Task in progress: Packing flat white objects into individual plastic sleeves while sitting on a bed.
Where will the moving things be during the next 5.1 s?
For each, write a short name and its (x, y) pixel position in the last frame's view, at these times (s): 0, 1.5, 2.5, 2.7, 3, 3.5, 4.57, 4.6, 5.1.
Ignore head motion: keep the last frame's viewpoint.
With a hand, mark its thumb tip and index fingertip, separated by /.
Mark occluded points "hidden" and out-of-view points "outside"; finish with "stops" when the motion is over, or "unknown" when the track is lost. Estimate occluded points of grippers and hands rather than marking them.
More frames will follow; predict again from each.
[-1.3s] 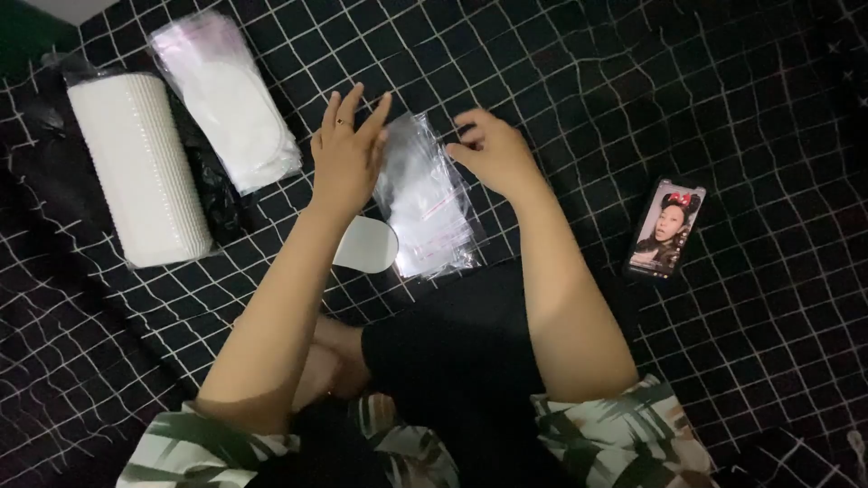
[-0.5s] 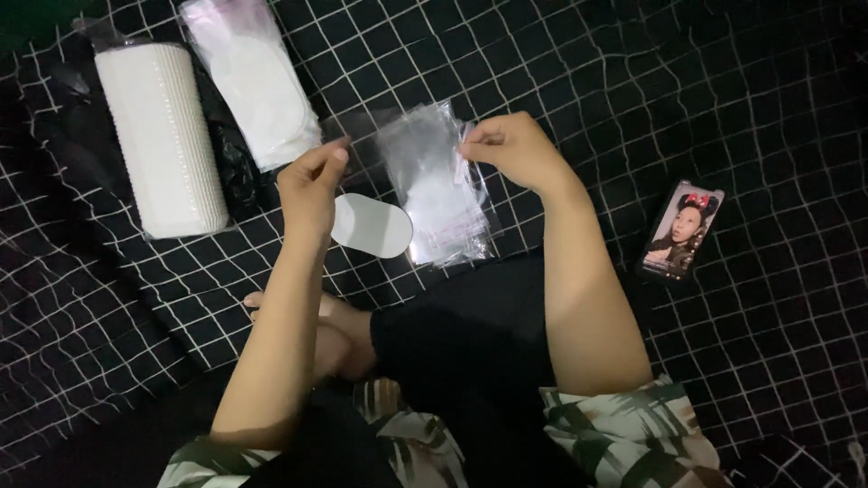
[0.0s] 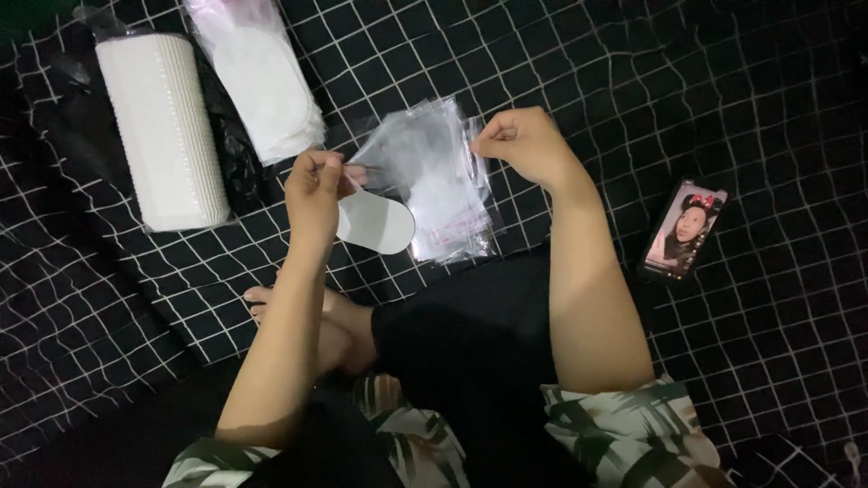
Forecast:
clear plastic sleeve: (411, 156) (350, 160) (343, 166) (344, 166) (360, 167) (404, 184) (407, 191) stops
left hand: (334, 157)/(343, 157) (282, 180)/(284, 171) (275, 181)/(277, 173) (276, 182)/(278, 174) (300, 186)/(302, 177) (347, 201)/(352, 195) (355, 207)/(361, 205) (354, 207)/(361, 204) (363, 214)/(365, 199)
right hand: (473, 146)/(473, 148) (491, 144)/(485, 118) (499, 158)/(505, 151) (483, 173)/(485, 176) (474, 144)/(471, 139) (448, 171)/(441, 109) (456, 160)/(440, 129) (458, 158)/(440, 129) (447, 176)/(441, 157)

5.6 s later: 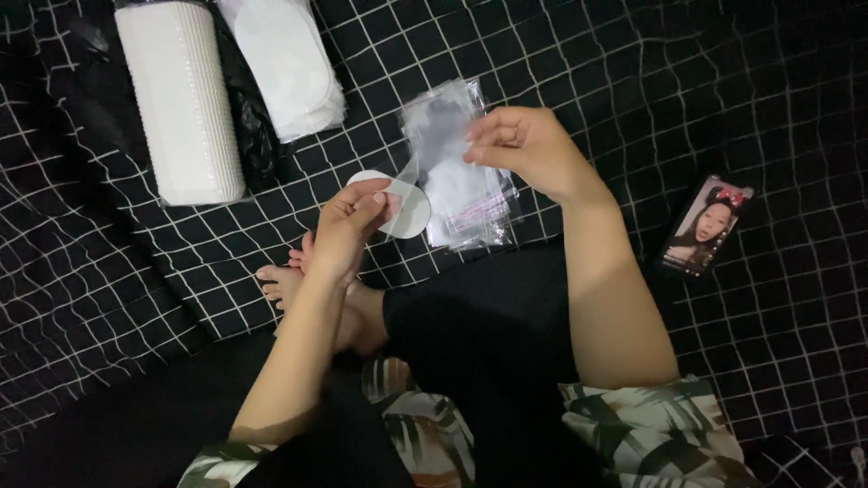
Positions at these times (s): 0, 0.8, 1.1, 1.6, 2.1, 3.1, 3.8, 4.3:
left hand: (383, 197)/(387, 182) (371, 198)/(380, 188) (360, 186)/(344, 154) (379, 198)/(369, 171) (375, 193)/(364, 159) (370, 181)/(374, 178) (386, 190)/(389, 191) (379, 188)/(383, 185)
right hand: (471, 157)/(463, 138) (469, 170)/(457, 114) (469, 180)/(451, 124) (471, 172)/(456, 124) (466, 165)/(459, 118) (464, 182)/(448, 135) (458, 164)/(459, 151) (462, 182)/(462, 182)

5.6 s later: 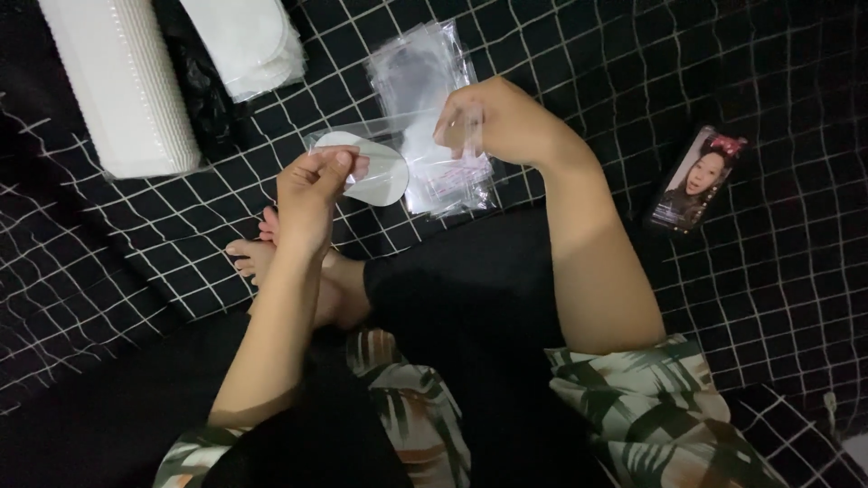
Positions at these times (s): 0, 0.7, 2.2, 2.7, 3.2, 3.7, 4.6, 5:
clear plastic sleeve: (397, 145) (380, 140) (240, 147) (251, 145) stops
flat white oval pad: (365, 168) (365, 168) (353, 166) (352, 169) (345, 152) (422, 89) (425, 89) (411, 91)
left hand: (347, 154)/(354, 150) (335, 152)/(344, 152) (208, 184)/(221, 179) (215, 181)/(227, 175) stops
right hand: (480, 144)/(436, 142) (453, 112)/(445, 126) (367, 206)/(369, 179) (367, 187)/(367, 176) (362, 165)/(362, 163) (414, 156)/(415, 136) (432, 127)/(441, 106) (424, 121)/(428, 114)

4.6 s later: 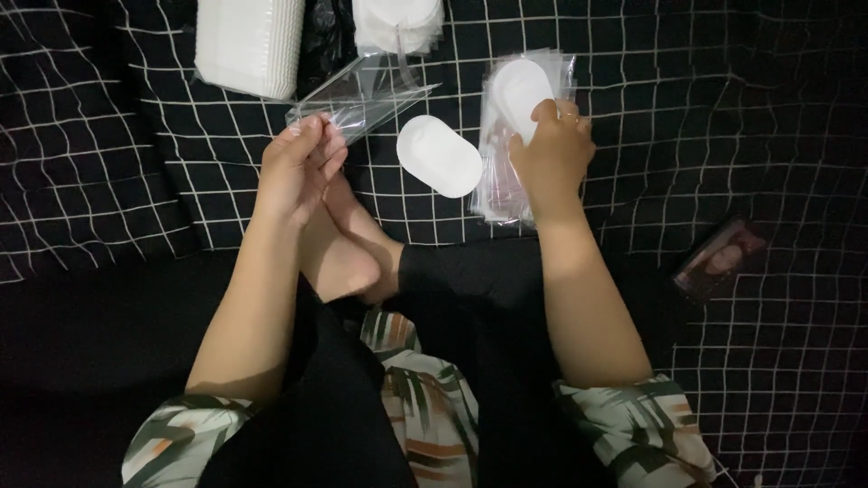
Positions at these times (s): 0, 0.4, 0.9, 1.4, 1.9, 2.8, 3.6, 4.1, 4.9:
clear plastic sleeve: (361, 99) (360, 101) (371, 108) (389, 121) (409, 150) (401, 149) stops
flat white oval pad: (526, 104) (520, 102) (518, 96) (499, 124) (463, 157) (432, 150) (431, 146) (426, 150) (408, 152)
left hand: (315, 119)/(326, 120) (316, 120)/(328, 122) (330, 124)/(338, 125) (345, 133)/(352, 132) (362, 146)/(371, 145) (371, 156)/(372, 144) stops
right hand: (520, 140)/(537, 124) (521, 132)/(531, 127) (531, 125)/(534, 118) (523, 144)/(526, 138) (477, 171)/(483, 169) (463, 171)/(462, 152) (483, 153)/(491, 132) (483, 155)/(479, 143) (469, 163)/(469, 152)

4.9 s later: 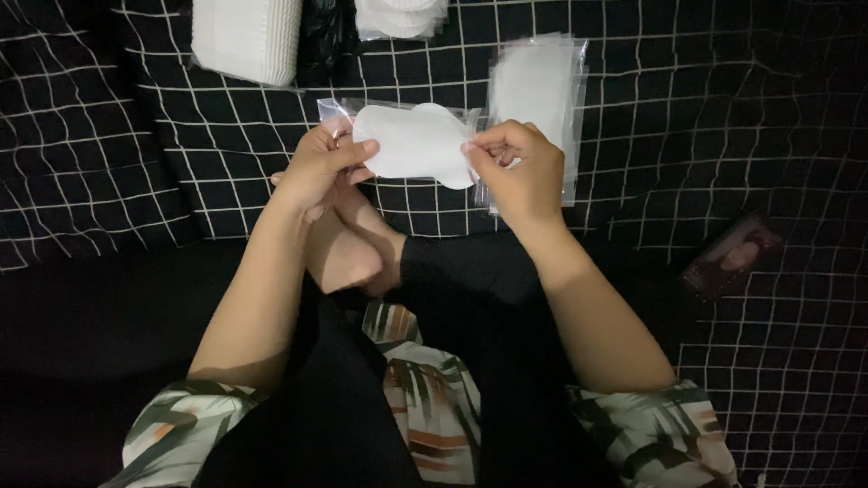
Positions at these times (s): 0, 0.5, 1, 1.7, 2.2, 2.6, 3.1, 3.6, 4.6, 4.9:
left hand: (376, 143)/(370, 128) (378, 142)/(371, 130) (378, 141)/(372, 133) (380, 143)/(375, 128) (382, 149)/(375, 133) (391, 152)/(387, 129) (397, 156)/(391, 129) (394, 156)/(385, 136) (377, 128)/(384, 121) (380, 129)/(385, 124)
right hand: (474, 153)/(474, 142) (467, 147)/(462, 151) (462, 149)/(449, 144) (467, 155)/(471, 137) (465, 159)/(472, 145) (466, 153)/(466, 152) (453, 154)/(456, 152) (443, 158)/(443, 159) (454, 153)/(457, 157) (450, 158)/(457, 157)

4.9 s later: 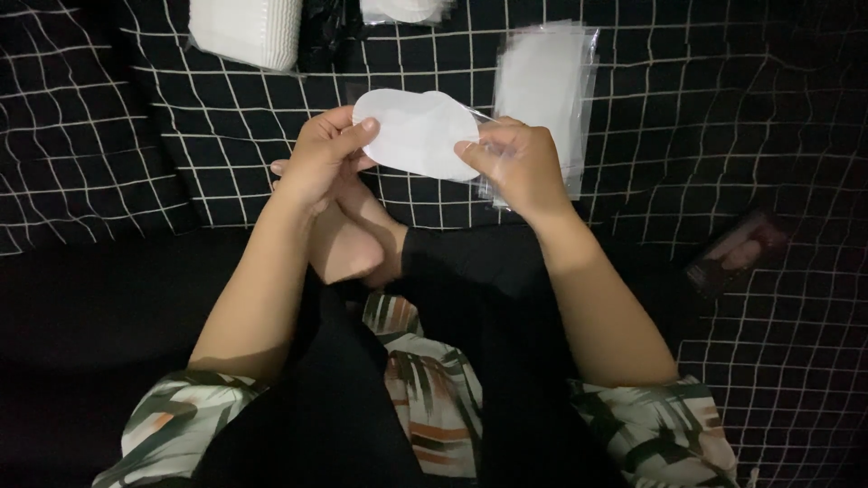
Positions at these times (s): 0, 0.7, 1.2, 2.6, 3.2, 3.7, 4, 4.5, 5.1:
clear plastic sleeve: (422, 133) (421, 130) (422, 132) (421, 130) (417, 132) (412, 135) (411, 135) (407, 130) (408, 113)
flat white oval pad: (414, 131) (409, 129) (408, 132) (409, 130) (405, 132) (400, 135) (399, 135) (396, 129) (401, 113)
left hand: (385, 118)/(390, 112) (385, 121)/(387, 111) (389, 125)/(392, 117) (388, 125)/(388, 117) (385, 124)/(379, 112) (391, 130)/(382, 124) (392, 129)/(382, 124) (388, 122)/(377, 115) (348, 99)/(369, 104)
right hand: (455, 149)/(462, 148) (464, 146)/(466, 155) (461, 149)/(461, 154) (469, 135)/(472, 146) (463, 136)/(464, 146) (458, 138)/(461, 144) (459, 139)/(462, 146) (474, 124)/(472, 132) (474, 126)/(475, 130)

